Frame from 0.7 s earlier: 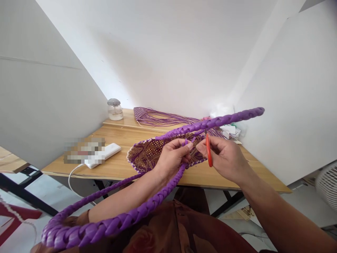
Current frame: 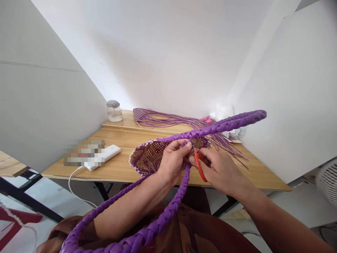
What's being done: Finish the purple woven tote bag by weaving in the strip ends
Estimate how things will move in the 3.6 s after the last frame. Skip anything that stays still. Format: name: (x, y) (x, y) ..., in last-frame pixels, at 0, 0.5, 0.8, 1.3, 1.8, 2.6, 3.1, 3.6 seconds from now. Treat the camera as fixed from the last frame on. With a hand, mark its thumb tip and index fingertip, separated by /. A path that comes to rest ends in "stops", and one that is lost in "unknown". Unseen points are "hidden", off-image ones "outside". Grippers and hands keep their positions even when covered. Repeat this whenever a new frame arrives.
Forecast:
purple and cream woven tote bag: (162, 153) (162, 154) (162, 154) (161, 154) (159, 156) (159, 155) (170, 153) (171, 148)
orange-handled scissors: (199, 162) (198, 162) (199, 162) (228, 170) (230, 172) (241, 157) (234, 167) (232, 160)
left hand: (198, 143)/(189, 144) (197, 143)/(188, 147) (196, 142)/(188, 148) (201, 150)/(196, 153) (201, 159)/(196, 160) (200, 157)/(196, 158) (194, 165)/(191, 166) (188, 167)/(189, 168)
right hand: (192, 160)/(202, 166) (192, 159)/(203, 166) (192, 159)/(198, 167) (216, 173)/(232, 174) (217, 176)/(234, 175) (227, 160)/(241, 166) (232, 164)/(236, 172) (196, 172)/(190, 166)

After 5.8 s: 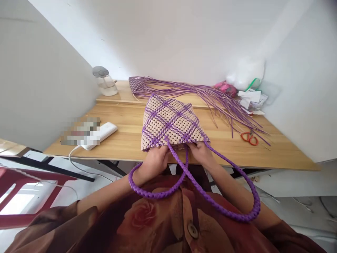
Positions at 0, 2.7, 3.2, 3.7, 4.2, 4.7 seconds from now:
purple and cream woven tote bag: (171, 124) (167, 109) (167, 116) (168, 122) (169, 122) (165, 123)
left hand: (167, 152)/(170, 153) (164, 109)/(166, 104) unknown
right hand: (187, 140)/(186, 136) (182, 114)/(186, 119) unknown

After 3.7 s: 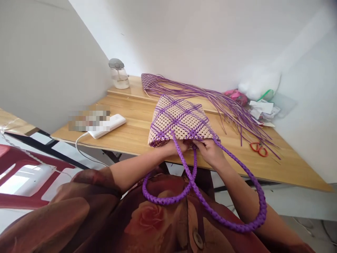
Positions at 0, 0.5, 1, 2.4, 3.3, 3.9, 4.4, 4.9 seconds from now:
left hand: (189, 143)/(191, 141) (190, 149)/(191, 143) (186, 144)/(185, 145) (188, 147)/(189, 148) (187, 145)/(189, 144) (185, 145)/(188, 141) unknown
right hand: (195, 139)/(192, 141) (196, 139)/(192, 143) (190, 140)/(185, 136) (187, 106)/(182, 115) (194, 143)/(191, 145) (199, 143)/(195, 147) (201, 141)/(195, 143) (201, 142)/(195, 141)

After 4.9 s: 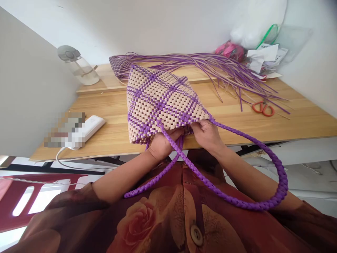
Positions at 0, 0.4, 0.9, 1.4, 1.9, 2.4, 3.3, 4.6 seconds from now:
left hand: (179, 136)/(184, 131) (181, 141)/(184, 134) (181, 143)/(185, 135) (184, 142)/(186, 135) (182, 142)/(186, 135) (182, 142)/(187, 133) (184, 143)/(186, 133) (185, 144)/(187, 134)
right hand: (191, 121)/(185, 121) (187, 122)/(185, 126) (184, 120)/(184, 125) (177, 122)/(179, 130) (183, 120)/(183, 122) (187, 122)/(187, 125) (186, 122)/(188, 125) (189, 123)/(189, 127)

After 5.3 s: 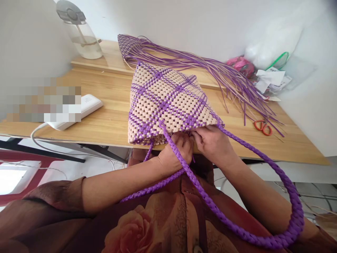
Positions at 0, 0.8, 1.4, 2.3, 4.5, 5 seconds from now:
left hand: (189, 148)/(192, 137) (188, 151)/(190, 142) (188, 152)/(191, 143) (189, 154)/(192, 145) (189, 155)/(194, 144) (190, 152)/(191, 147)
right hand: (195, 133)/(191, 133) (191, 132)/(187, 134) (192, 136)/(194, 141) (193, 136)/(193, 138) (193, 124)/(191, 121) unknown

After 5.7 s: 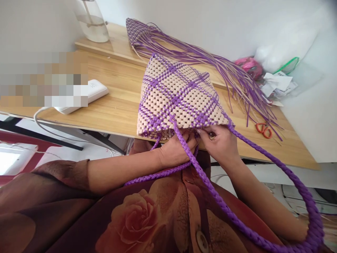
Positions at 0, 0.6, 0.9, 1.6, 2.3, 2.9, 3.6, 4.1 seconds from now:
purple and cream woven tote bag: (179, 96) (178, 98) (180, 97) (180, 95) (180, 96) (181, 100) (184, 103) (187, 103)
left hand: (193, 148)/(198, 139) (192, 148)/(196, 141) (192, 149)/(196, 141) (193, 148)/(196, 141) (194, 150)/(197, 144) (195, 146)/(199, 139) (199, 130)/(197, 126) unknown
right hand: (199, 130)/(199, 130) (199, 133)/(196, 132) (198, 131)/(194, 126) (197, 130)/(190, 127) (197, 126)/(197, 124) (204, 134)/(197, 132) (205, 131)/(198, 131) (208, 126)/(203, 127)

